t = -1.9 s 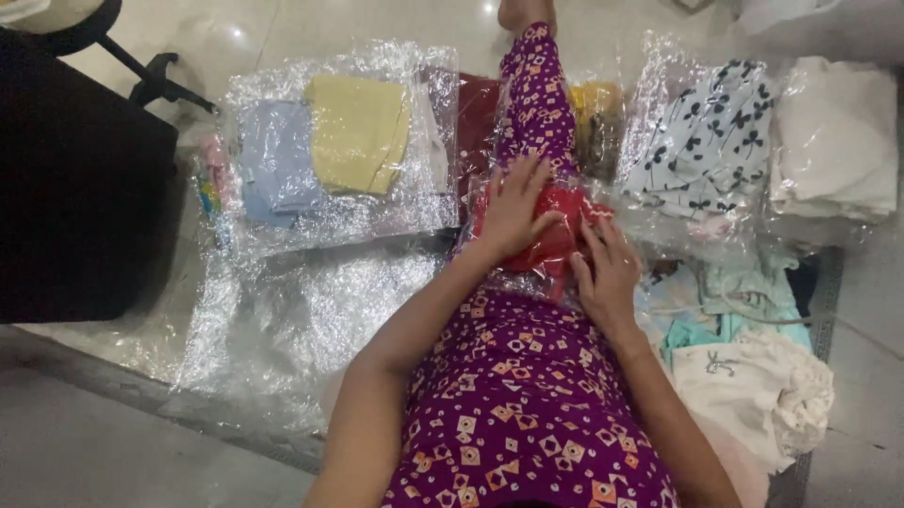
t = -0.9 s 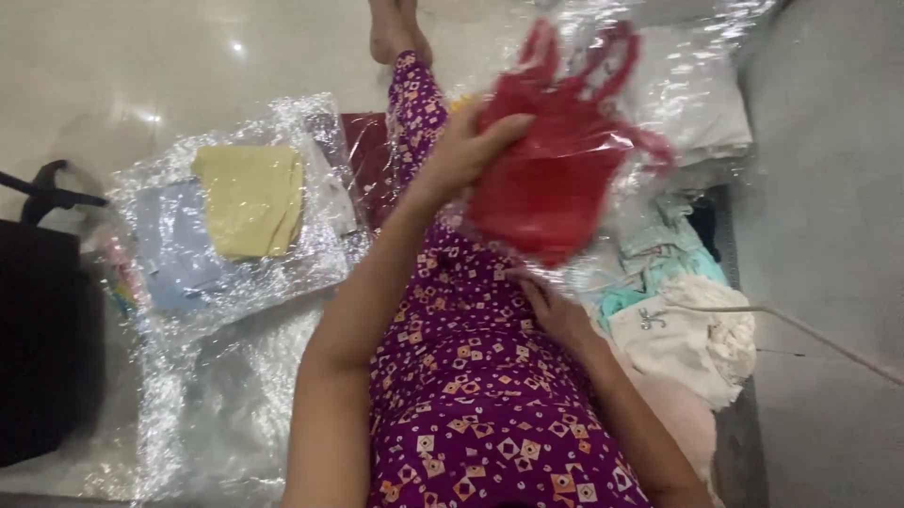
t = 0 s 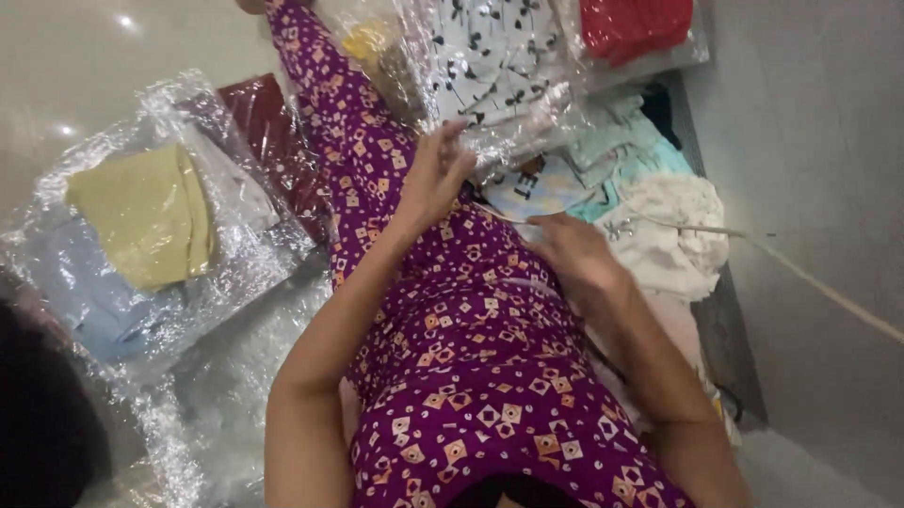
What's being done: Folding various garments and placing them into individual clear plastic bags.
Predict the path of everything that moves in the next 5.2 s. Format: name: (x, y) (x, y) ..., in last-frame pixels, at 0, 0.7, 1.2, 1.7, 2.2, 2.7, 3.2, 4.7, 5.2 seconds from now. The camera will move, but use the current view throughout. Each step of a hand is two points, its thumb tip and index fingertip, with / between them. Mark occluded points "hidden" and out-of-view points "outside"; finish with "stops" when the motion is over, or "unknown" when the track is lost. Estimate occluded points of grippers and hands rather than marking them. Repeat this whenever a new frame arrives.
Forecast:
white garment with bow print: (630, 246) (631, 232) (482, 209) (358, 221) (381, 243) (392, 201) (389, 210) (400, 233) (395, 220)
left hand: (477, 153)/(466, 120) (469, 221)/(479, 212) (416, 227)/(408, 199) (349, 223)/(349, 190) (323, 225)/(327, 186) (340, 223)/(321, 206) (356, 295)/(348, 279) (338, 248)/(323, 218) (331, 261)/(305, 242)
right hand: (526, 246)/(526, 222) (629, 242)/(623, 230) (493, 198)/(515, 158) (369, 260)/(332, 215) (407, 179)/(406, 152) (451, 166)/(455, 136) (468, 263)/(463, 256) (449, 188)/(444, 182) (467, 175)/(490, 166)

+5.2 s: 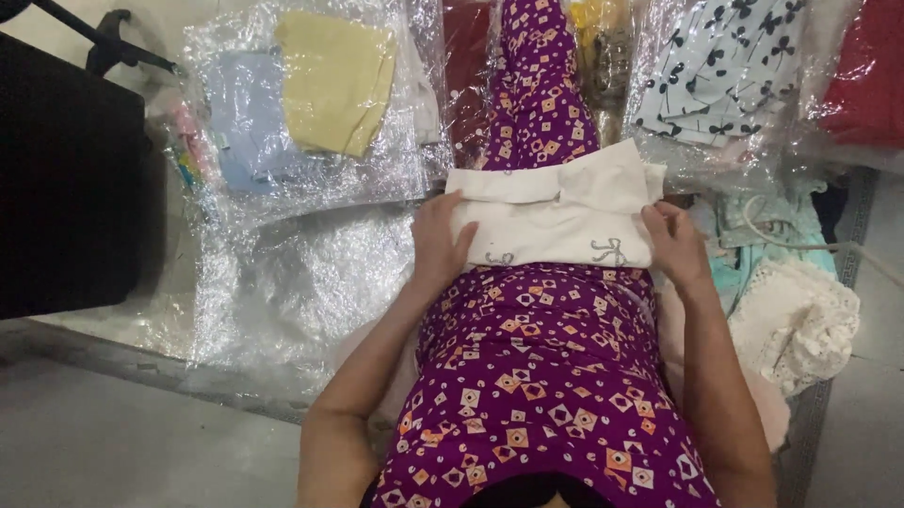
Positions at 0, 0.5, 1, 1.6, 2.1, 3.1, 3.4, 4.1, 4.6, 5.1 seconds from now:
white garment with bow print: (554, 214) (564, 216) (599, 209) (591, 222) (600, 216) (600, 226) (600, 226) (600, 226) (592, 222) (636, 241)
clear plastic bag: hidden hidden (319, 299) (324, 296) (320, 289) hidden (597, 90) (552, 127) (533, 94) (513, 124)
left hand: (477, 222)/(464, 193) (488, 199)/(475, 195) (649, 262)/(645, 196) (371, 288)/(327, 286) (340, 276)/(340, 279) (619, 137)/(638, 116) (608, 146)/(596, 80) (522, 91)/(527, 95) (548, 135)/(541, 130) (582, 166)/(580, 155)
right hand: (642, 208)/(657, 210) (639, 217)/(647, 196) (692, 198)/(647, 194) (623, 224)/(634, 215) (631, 222)/(640, 220) (717, 213)/(868, 143) (643, 172)/(639, 173) (583, 234)/(587, 199) (601, 213)/(618, 215) (669, 244)/(674, 243)

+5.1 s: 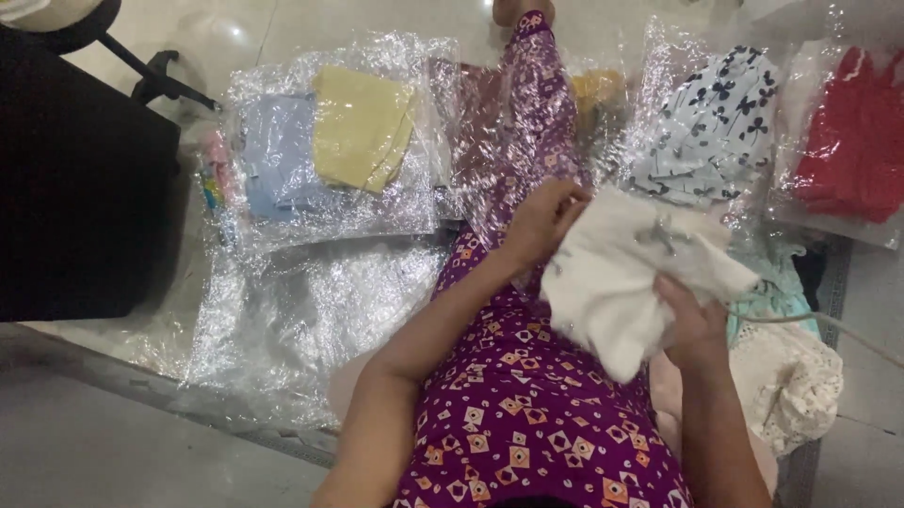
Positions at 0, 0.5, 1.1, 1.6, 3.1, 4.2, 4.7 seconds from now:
white garment with bow print: (636, 275) (604, 216) (561, 145) (564, 153) (561, 223) (378, 138) (304, 131)
clear plastic bag: (537, 158) (564, 163) (563, 206) (567, 212) (565, 232) (405, 133) (307, 129)
left hand: (587, 204)/(585, 194) (624, 251)/(629, 243) (546, 247)/(530, 261) (504, 222)/(497, 236) (567, 251)/(561, 206) (333, 197)/(327, 199) (349, 213)/(368, 238)
right hand: (665, 281)/(670, 281) (636, 235)/(634, 235) (604, 288)/(604, 251) (655, 153)/(689, 139) (567, 236)/(572, 202) (592, 263)/(587, 227) (603, 295)/(590, 286)

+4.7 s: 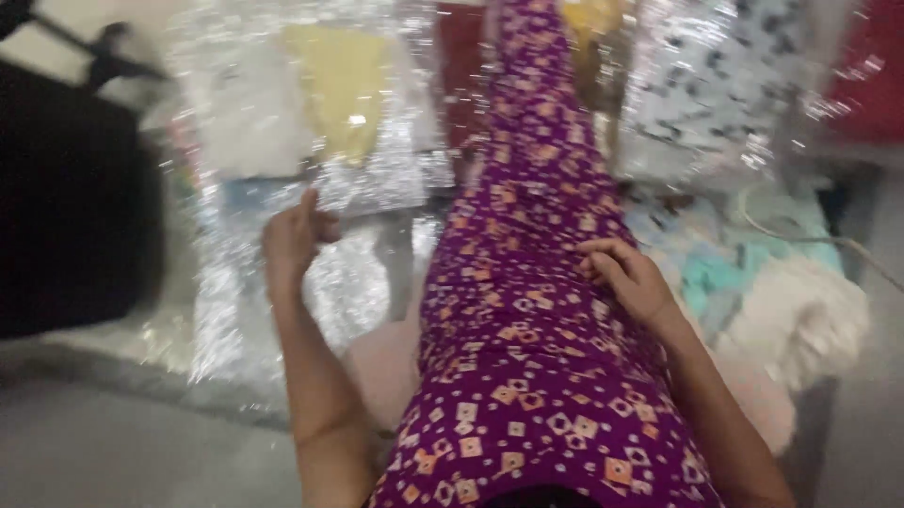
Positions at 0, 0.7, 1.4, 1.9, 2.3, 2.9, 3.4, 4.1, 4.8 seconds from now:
pale mint patterned garment: (763, 220) (799, 204) (671, 295) (547, 186) (523, 212) (523, 204) (580, 193) (561, 190) (568, 198)
clear plastic bag: hidden hidden hidden hidden hidden hidden (314, 300) (322, 289) (259, 235)
left hand: (308, 194)/(336, 218) (494, 232)/(496, 236) (597, 307)/(612, 264) (514, 204)/(499, 206) (470, 203)/(470, 218) (481, 182)/(471, 198) (477, 232)/(480, 231) (326, 282)/(323, 289) (181, 285)/(191, 287)
right hand: (598, 256)/(584, 246) (742, 217)/(777, 193) (680, 285)/(713, 327) (586, 199)/(591, 169) (588, 201)/(595, 174) (573, 214)/(562, 196) (628, 190)/(610, 178) (583, 202)/(564, 197) (581, 210)/(562, 202)

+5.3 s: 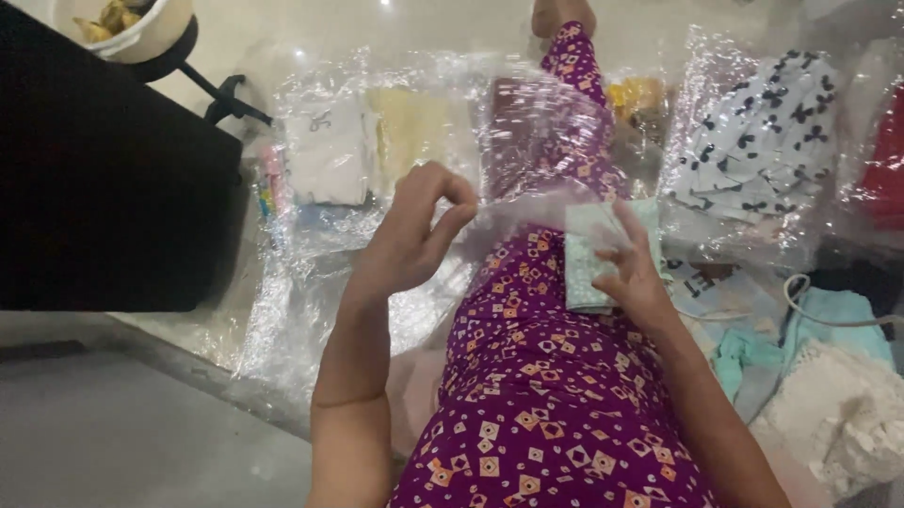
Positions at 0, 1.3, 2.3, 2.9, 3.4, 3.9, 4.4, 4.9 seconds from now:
pale mint patterned garment: (607, 254) (607, 254) (607, 254) (607, 254) (600, 251) (651, 298) (624, 254) (606, 275)
clear plastic bag: (494, 162) (579, 192) (532, 128) (532, 151) (547, 144) (551, 167) (553, 180) (529, 174)
left hand: (477, 210)/(473, 205) (606, 232)/(606, 226) (486, 199)/(493, 158) (564, 246)/(567, 195) (542, 177)/(558, 159) (575, 171)/(592, 144) (623, 231)/(633, 173) (616, 210)/(626, 172)
right hand: (586, 281)/(617, 209) (641, 256)/(627, 232) (605, 178)/(602, 140) (593, 200)/(572, 191) (629, 260)/(663, 244) (655, 311)/(655, 301) (600, 277)/(596, 252) (605, 284)/(593, 272)

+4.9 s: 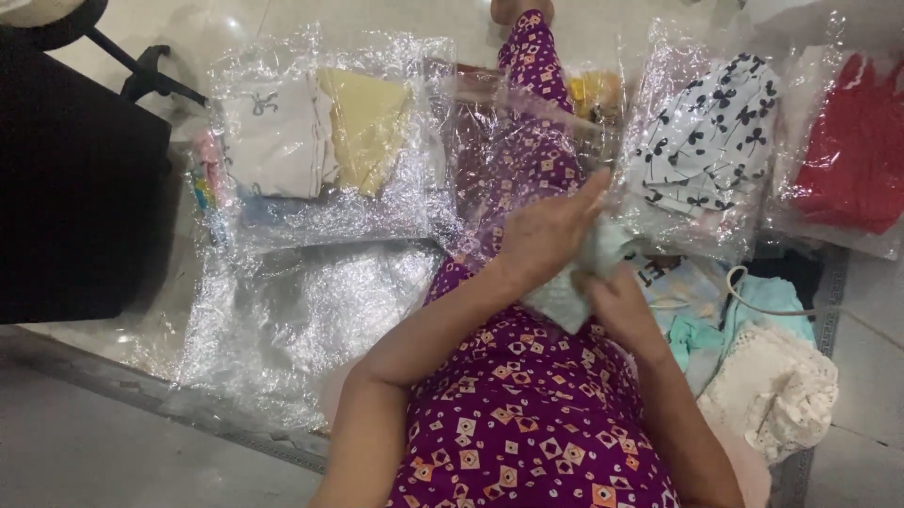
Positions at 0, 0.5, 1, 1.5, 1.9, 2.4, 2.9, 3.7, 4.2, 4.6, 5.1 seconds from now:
pale mint patterned garment: (586, 271) (609, 264) (636, 289) (631, 258) (582, 238) (567, 196) (552, 140) (556, 121) (589, 138) (597, 112) (567, 233)
clear plastic bag: (525, 169) (536, 168) (556, 141) (561, 148) (551, 164) (556, 177) (548, 207) (565, 195) (583, 201) (620, 138) (572, 237)
left hand: (600, 206)/(611, 169) (615, 227)/(633, 194) (590, 180)/(597, 169) (600, 197)/(613, 182) (600, 244)/(619, 224) (583, 276)/(603, 246) (590, 295)/(595, 281) (500, 202)/(499, 205) (500, 174)/(504, 180) (468, 194)/(466, 201) (503, 263)/(495, 239)
right hand: (586, 280)/(574, 267) (607, 260)/(617, 229) (673, 307)/(675, 278) (640, 261)/(665, 216) (608, 255)/(612, 231) (589, 221)/(577, 212) (545, 255)/(544, 238) (651, 149)/(671, 148) (718, 172)/(708, 176) (774, 214)/(773, 210) (628, 272)/(649, 232)

